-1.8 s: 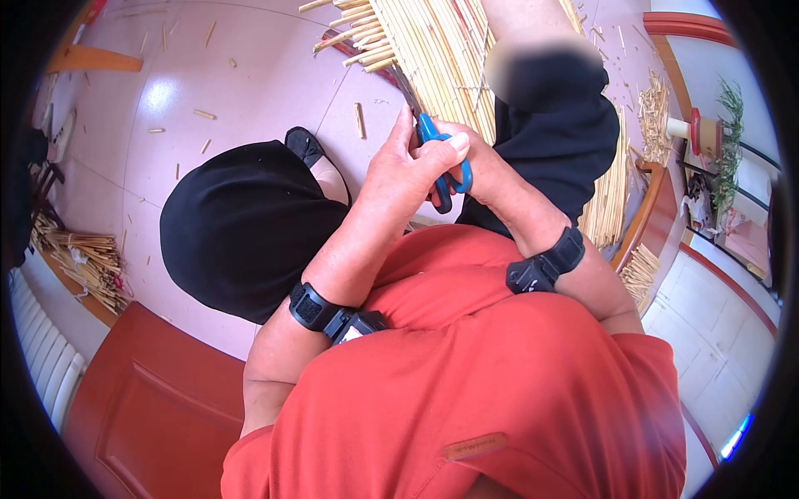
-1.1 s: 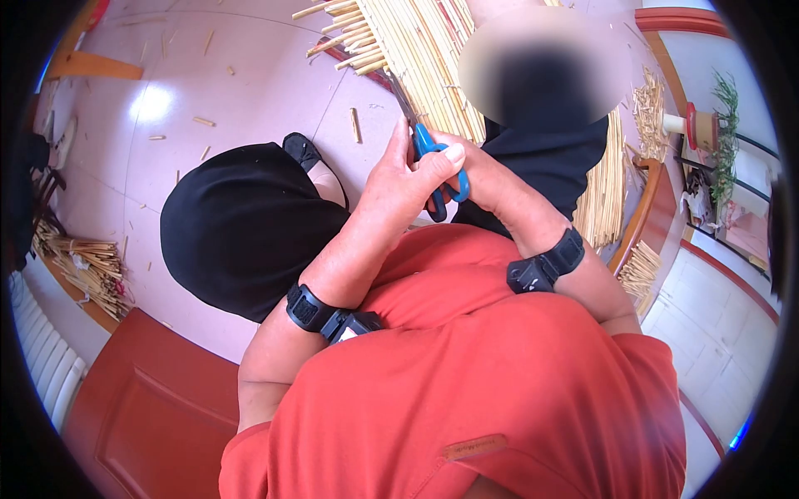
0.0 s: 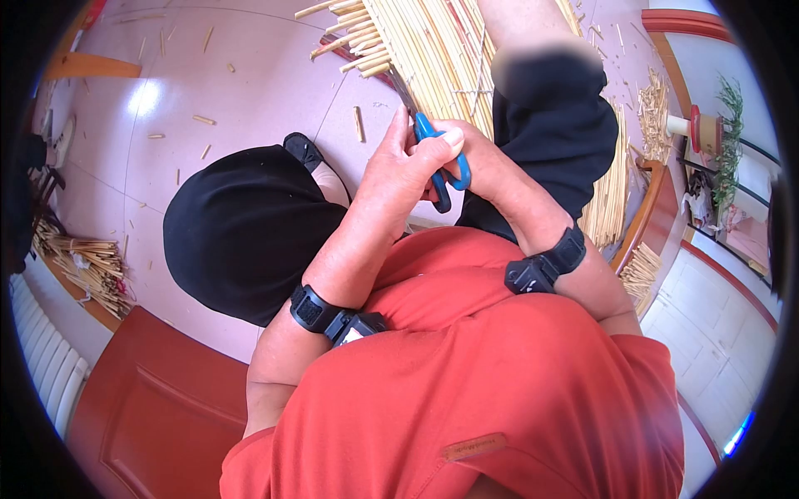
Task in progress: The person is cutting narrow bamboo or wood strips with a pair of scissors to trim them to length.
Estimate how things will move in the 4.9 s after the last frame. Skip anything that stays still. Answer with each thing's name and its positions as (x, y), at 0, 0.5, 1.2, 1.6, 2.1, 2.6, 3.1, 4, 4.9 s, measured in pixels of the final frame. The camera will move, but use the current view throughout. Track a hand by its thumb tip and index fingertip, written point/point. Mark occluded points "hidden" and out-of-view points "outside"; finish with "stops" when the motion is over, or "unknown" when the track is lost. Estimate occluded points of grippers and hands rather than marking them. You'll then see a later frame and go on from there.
left hand: (455, 131)/(432, 114) (463, 141)/(440, 119) (464, 146)/(425, 119) (454, 129)/(436, 119) (455, 139)/(435, 112) (462, 143)/(443, 124) (454, 127)/(430, 113) (440, 130)/(428, 112) (446, 139)/(403, 115)
right hand: (417, 152)/(409, 161) (418, 154)/(415, 159) (418, 163)/(416, 170) (410, 148)/(411, 156) (417, 158)/(411, 155) (416, 162)/(417, 167) (409, 148)/(407, 153) (404, 144)/(399, 149) (413, 154)/(408, 159)

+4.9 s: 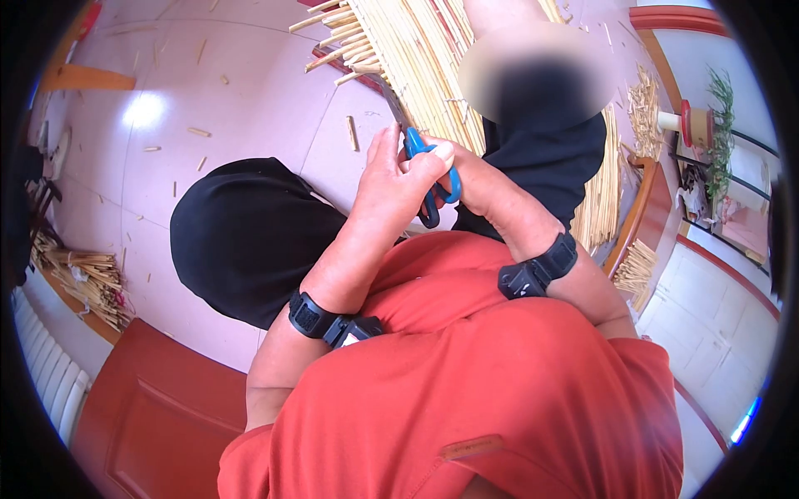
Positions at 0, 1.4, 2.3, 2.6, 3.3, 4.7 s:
blue-handled scissors: (413, 138) (413, 125) (409, 126) (407, 122) (410, 133) (406, 123)
left hand: (439, 147)/(396, 125) (443, 128)/(425, 112) (434, 131)/(424, 119) (435, 130)/(424, 119) (436, 141)/(423, 123) (429, 135)/(422, 115)
right hand: (407, 163)/(402, 168) (404, 157)/(407, 158) (400, 162)/(403, 162) (400, 157)/(399, 157) (401, 162)/(401, 161) (402, 147)/(398, 151)

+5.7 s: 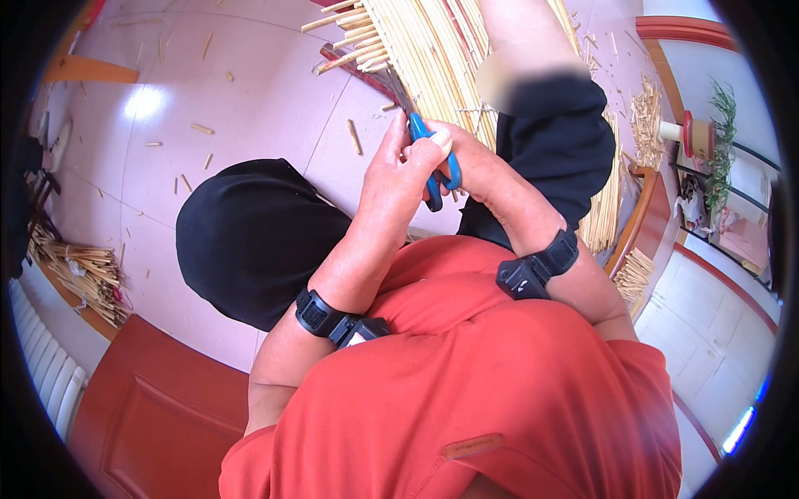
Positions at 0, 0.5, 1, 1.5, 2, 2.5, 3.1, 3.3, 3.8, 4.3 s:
blue-handled scissors: (417, 126) (420, 131) (420, 135) (417, 126) (426, 140) (414, 122) (435, 150) (519, 144) (543, 203) (549, 217)
left hand: (438, 134)/(433, 120) (447, 146)/(438, 127) (442, 147)/(439, 133) (444, 136)/(432, 119) (450, 153)/(435, 135) (437, 136)/(416, 122) (445, 163)/(444, 150) (387, 142)/(382, 132) (377, 107)/(370, 99) (425, 80)/(429, 72)
right hand: (406, 151)/(405, 152) (409, 162)/(410, 162) (412, 153)/(408, 164) (406, 152)/(404, 152) (417, 157)/(411, 168) (404, 148)/(400, 158) (422, 180)/(425, 180) (504, 159)/(488, 149) (530, 218)/(515, 204) (536, 232)/(524, 221)

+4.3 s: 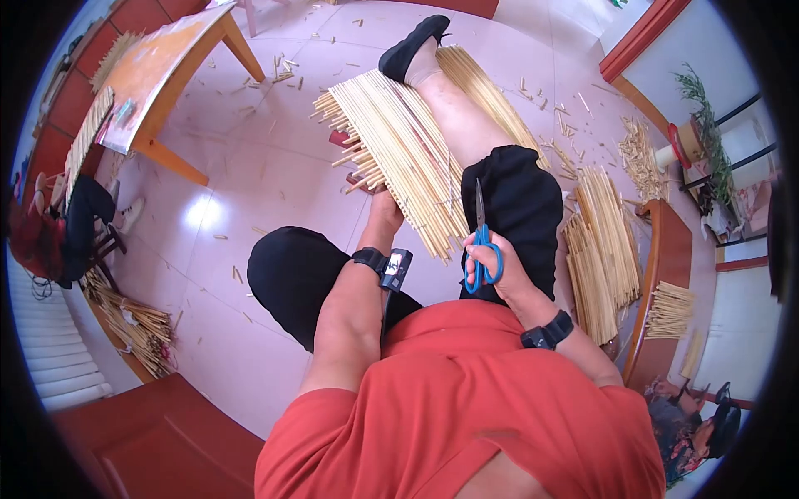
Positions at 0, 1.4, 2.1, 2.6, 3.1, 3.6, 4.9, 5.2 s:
blue-handled scissors: (482, 235) (417, 237) (396, 220) stops
woven mat of bamboo strips: (402, 152) (384, 162) stops
left hand: (400, 176)/(404, 171) (374, 220)/(382, 221) (403, 217)/(398, 220) (404, 221)/(395, 222) (407, 221)/(390, 223) (410, 224)/(397, 218) (418, 232)/(406, 229) (415, 226)/(395, 222)
right hand: (471, 245)/(467, 244) (410, 255)/(412, 252) (389, 225)/(396, 243) (391, 233)/(394, 243) (385, 231)/(396, 245) (385, 233)/(399, 245) (393, 232)/(401, 248) (389, 226)/(398, 242)

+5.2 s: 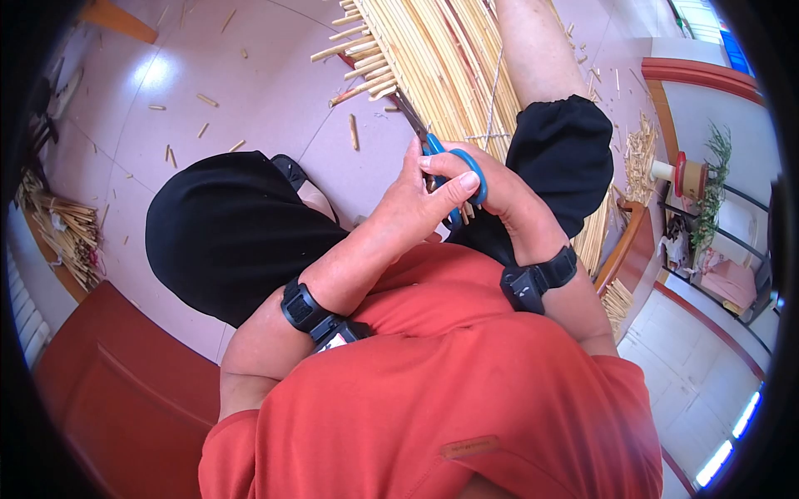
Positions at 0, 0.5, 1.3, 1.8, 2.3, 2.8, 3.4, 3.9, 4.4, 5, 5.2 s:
blue-handled scissors: (432, 145) (430, 146) (433, 164) (433, 151) (432, 144) (437, 159) (431, 143) (430, 141) (437, 150) (429, 136) (428, 133)
left hand: (477, 181)/(420, 144) (476, 162)/(407, 142) (487, 191)/(424, 159) (483, 173)/(401, 142) (479, 167)/(411, 126) (483, 189)/(418, 143) (473, 162)/(410, 133) (472, 161)/(427, 132) (479, 177)/(424, 144) (474, 153)/(432, 136) (468, 151)/(427, 132)
right hand: (426, 159)/(426, 181) (423, 160)/(423, 178) (428, 176)/(426, 198) (427, 162)/(425, 185) (419, 153)/(424, 180) (429, 171)/(428, 193) (420, 147)/(420, 178) (415, 151)/(423, 171) (426, 160)/(428, 183) (416, 144)/(421, 171) (418, 141)/(419, 170)

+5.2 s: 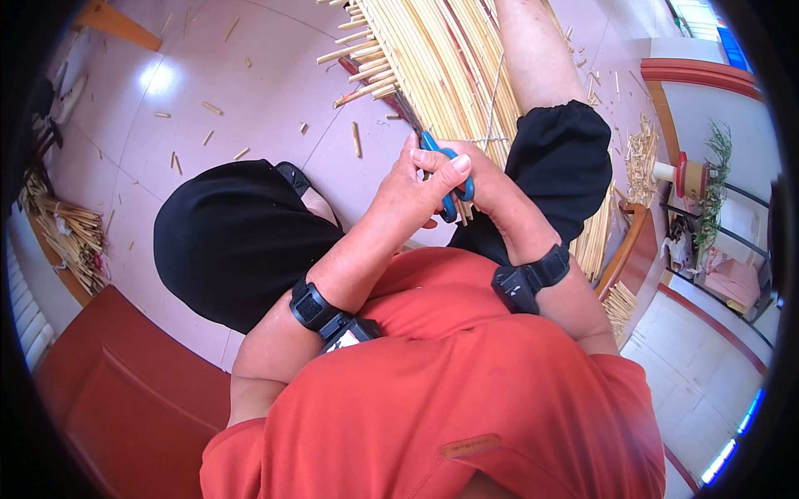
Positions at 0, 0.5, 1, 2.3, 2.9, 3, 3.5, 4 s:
blue-handled scissors: (427, 141) (428, 148) (439, 165) (429, 140) (429, 146) (431, 150) (433, 148) (426, 138)
left hand: (465, 158)/(426, 140) (463, 165)/(446, 159) (479, 187)/(446, 166) (468, 154)/(403, 134) (463, 166)/(413, 134) (467, 173)/(415, 136) (473, 168)/(413, 137) (465, 153)/(406, 131)
right hand: (417, 149)/(419, 177) (412, 161)/(420, 177) (427, 175)/(431, 194) (418, 144)/(422, 173) (412, 158)/(425, 177) (415, 164)/(428, 181) (425, 156)/(423, 182) (413, 147)/(418, 170)

